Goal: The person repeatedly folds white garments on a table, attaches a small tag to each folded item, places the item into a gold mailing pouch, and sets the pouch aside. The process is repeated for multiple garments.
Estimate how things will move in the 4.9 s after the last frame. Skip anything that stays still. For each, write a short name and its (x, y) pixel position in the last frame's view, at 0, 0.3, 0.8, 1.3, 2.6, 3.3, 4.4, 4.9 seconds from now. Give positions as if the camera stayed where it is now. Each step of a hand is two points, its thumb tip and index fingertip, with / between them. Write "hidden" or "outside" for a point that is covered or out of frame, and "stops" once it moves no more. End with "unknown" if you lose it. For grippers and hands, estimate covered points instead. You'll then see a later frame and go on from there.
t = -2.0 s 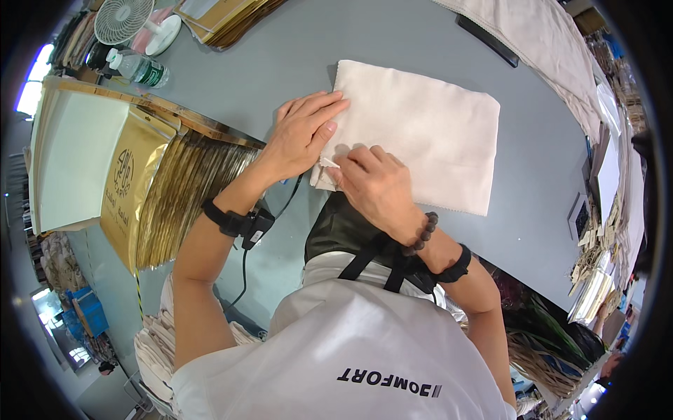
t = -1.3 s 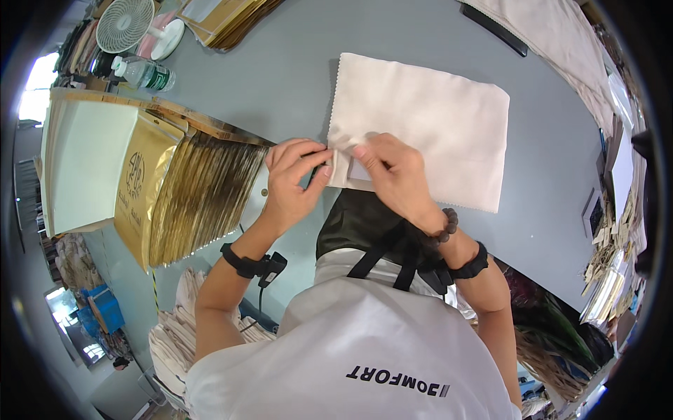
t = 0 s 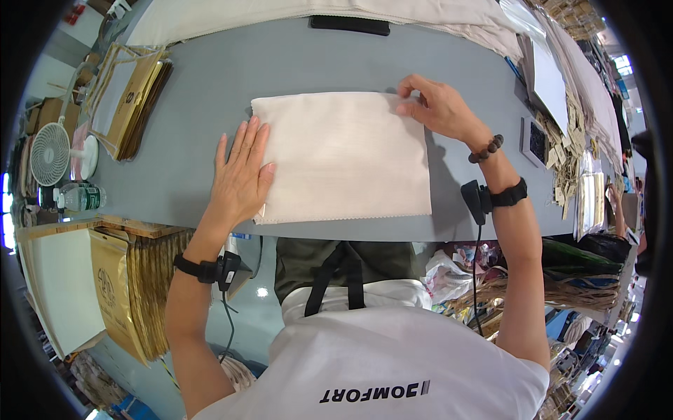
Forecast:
folded cream cloth: (343, 157) (342, 156) (342, 157) (355, 145) stops
left hand: (269, 164)/(263, 127) (267, 165)/(261, 128) (264, 168)/(257, 128) (273, 165)/(268, 126) (281, 161)/(273, 124) (275, 159)/(268, 129) (337, 203)/(335, 205) (336, 198)/(333, 197)
right hand: (401, 108)/(411, 103) (397, 113)/(402, 95) (395, 148)/(405, 113) (556, 152)/(555, 156) (499, 133)/(500, 130) (533, 128)/(535, 128) (354, 209)/(352, 202) (348, 199)/(348, 197)

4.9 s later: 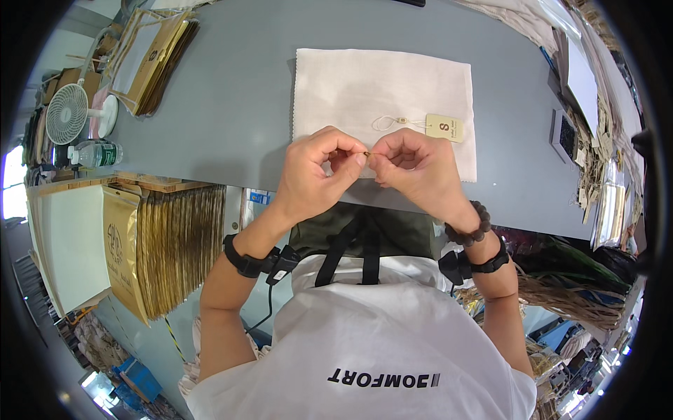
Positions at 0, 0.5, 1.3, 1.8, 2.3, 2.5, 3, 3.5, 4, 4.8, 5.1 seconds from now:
folded cream cloth: (384, 108) (384, 108) (384, 108) (384, 108) (384, 108) (384, 108) (384, 106) (385, 107) (428, 98) stops
small safety pin: (367, 153) (361, 160) (348, 129) (344, 134) (328, 149) (316, 157) (308, 157) (306, 156) (308, 158) hidden hidden
gold pouch with clear window: (147, 59) (147, 59) (147, 59) (147, 59) (147, 59) (147, 59) (147, 59) (147, 59) (147, 59) (147, 56) (202, 69)
left hand: (361, 158)/(358, 157) (353, 159)/(353, 158) (338, 133)/(340, 131) (337, 138)/(336, 135) (292, 158)/(297, 145) (291, 166)/(297, 158) (299, 155)/(295, 152) (299, 159)/(305, 160) (303, 164)/(307, 164) (149, 93)/(150, 85) (244, 115)/(244, 113)
right hand: (374, 161)/(373, 159) (372, 167)/(374, 162) (390, 124)/(389, 122) (368, 131)/(364, 120) (342, 149)/(343, 147) (331, 155)/(332, 152) (317, 156)/(317, 153) (314, 161)/(311, 149) (318, 164)/(312, 153) (357, 142)/(352, 124) (290, 136)/(278, 112)

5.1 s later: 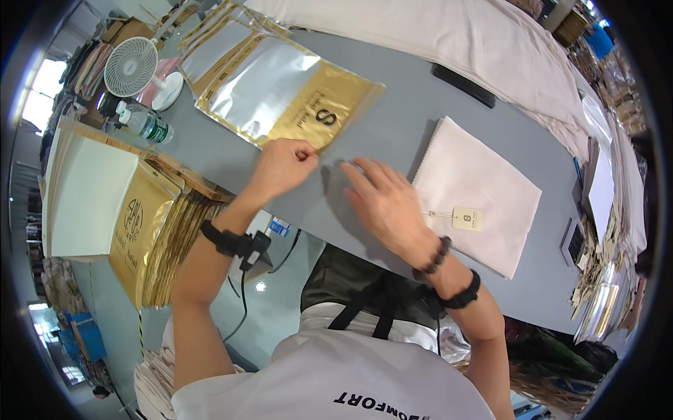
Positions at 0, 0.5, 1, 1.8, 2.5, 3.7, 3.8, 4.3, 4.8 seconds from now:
folded cream cloth: (473, 194) (473, 194) (457, 211) (451, 210) (444, 206) (444, 230) (443, 232) stops
beige hang tag with string: (468, 218) (468, 218) (457, 233) (428, 218) hidden (414, 224) stops
gold pouch with clear window: (286, 94) (353, 112) (361, 105) (372, 118) (352, 149) (387, 142) (387, 141) (390, 141) (391, 145)
left hand: (312, 157)/(311, 153) (335, 183)/(342, 171) (385, 157)/(377, 153) (368, 186)/(367, 177) (393, 224)/(387, 223) (385, 194)/(385, 161) (384, 194)/(384, 160) (382, 200)/(385, 165) (364, 211)/(371, 196)
right hand: (355, 195)/(353, 170) (422, 157)/(425, 147) (422, 159)/(428, 144) (385, 173)/(398, 155) (384, 188)/(390, 158) (385, 194)/(385, 165) (393, 197)/(388, 170) (414, 196)/(418, 172) (451, 289)/(442, 261)

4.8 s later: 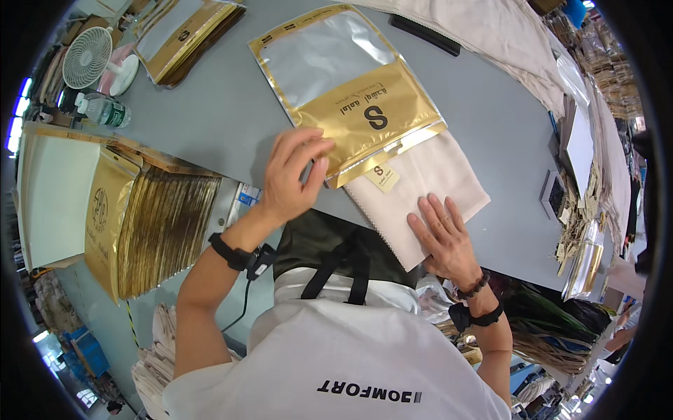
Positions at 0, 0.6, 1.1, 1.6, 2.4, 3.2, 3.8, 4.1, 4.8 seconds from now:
folded cream cloth: (408, 184) (393, 172) (362, 123) (345, 101) (345, 135) (344, 126) (335, 139) (331, 163) (108, 232)
beige hang tag with string: (382, 175) (374, 142) (347, 109) (321, 79) (340, 110) (340, 97) (308, 109) (308, 145) (101, 265)
gold pouch with clear window: (347, 92) (347, 92) (336, 75) (348, 112) (341, 144) (341, 135) (335, 153) (328, 177) (105, 226)
left hand: (323, 164)/(329, 147) (366, 200)/(364, 184) (365, 176)/(372, 159) (368, 211)/(363, 188) (294, 253)/(291, 245) (317, 223)/(319, 221) (312, 240)/(320, 237) (303, 218)/(310, 215) (112, 233)/(122, 226)
right hand: (427, 244)/(414, 214) (425, 212)/(410, 183) (400, 175)/(384, 141) (350, 183)/(349, 156) (333, 246)/(332, 258) (339, 237)/(343, 247) (430, 193)/(430, 209) (421, 221)/(432, 227) (426, 193)/(427, 196)

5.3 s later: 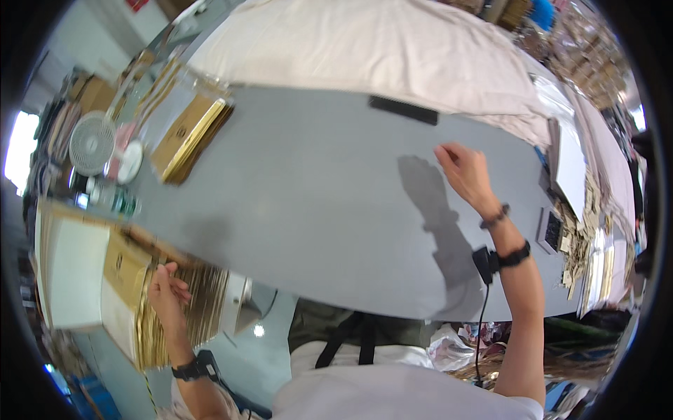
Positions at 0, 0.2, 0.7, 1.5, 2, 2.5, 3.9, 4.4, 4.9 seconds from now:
large cream cloth: (379, 52) (379, 52) (407, 44) (412, 48) (430, 48) (442, 52) (383, 88) (408, 101) (442, 240)
left hand: (159, 265)/(174, 267) (216, 200)/(227, 202) (364, 120)/(364, 128) (406, 69)/(395, 72) (397, 58)/(387, 63) (445, 121)/(441, 119) (240, 89)/(238, 88) (383, 150)/(400, 138) (93, 162)/(96, 126)
right hand: (439, 150)/(442, 152) (444, 103)/(446, 101) (441, 103)/(442, 103) (439, 90)/(442, 82) (529, 100)/(529, 88) (597, 119)/(600, 114) (550, 181)/(548, 161) (423, 142)/(417, 114) unknown

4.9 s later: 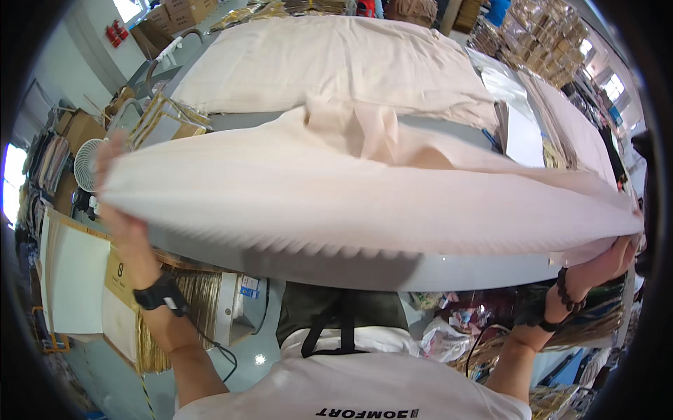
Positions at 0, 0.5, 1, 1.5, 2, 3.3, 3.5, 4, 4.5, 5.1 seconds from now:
large cream cloth: (352, 184) (347, 141) (351, 198) (346, 197) (339, 184) (350, 212) (346, 230) stops
left hand: (106, 169)/(109, 141) (80, 32)/(96, 9) (144, 253)/(155, 253) (212, 174)/(213, 176) (218, 121)/(218, 123) (192, 200)/(189, 186) (208, 252)/(209, 240) (265, 229)/(256, 198) (231, 243)/(215, 230) (224, 245)/(210, 251)
right hand: (629, 227)/(630, 206) (591, 61)/(575, 54) (529, 269)/(522, 273) (469, 174)/(470, 175) (469, 124)/(467, 125) (488, 195)/(492, 192) (472, 244)/(477, 242) (444, 213)/(445, 191) (451, 214)/(452, 194) (505, 151)/(518, 149)

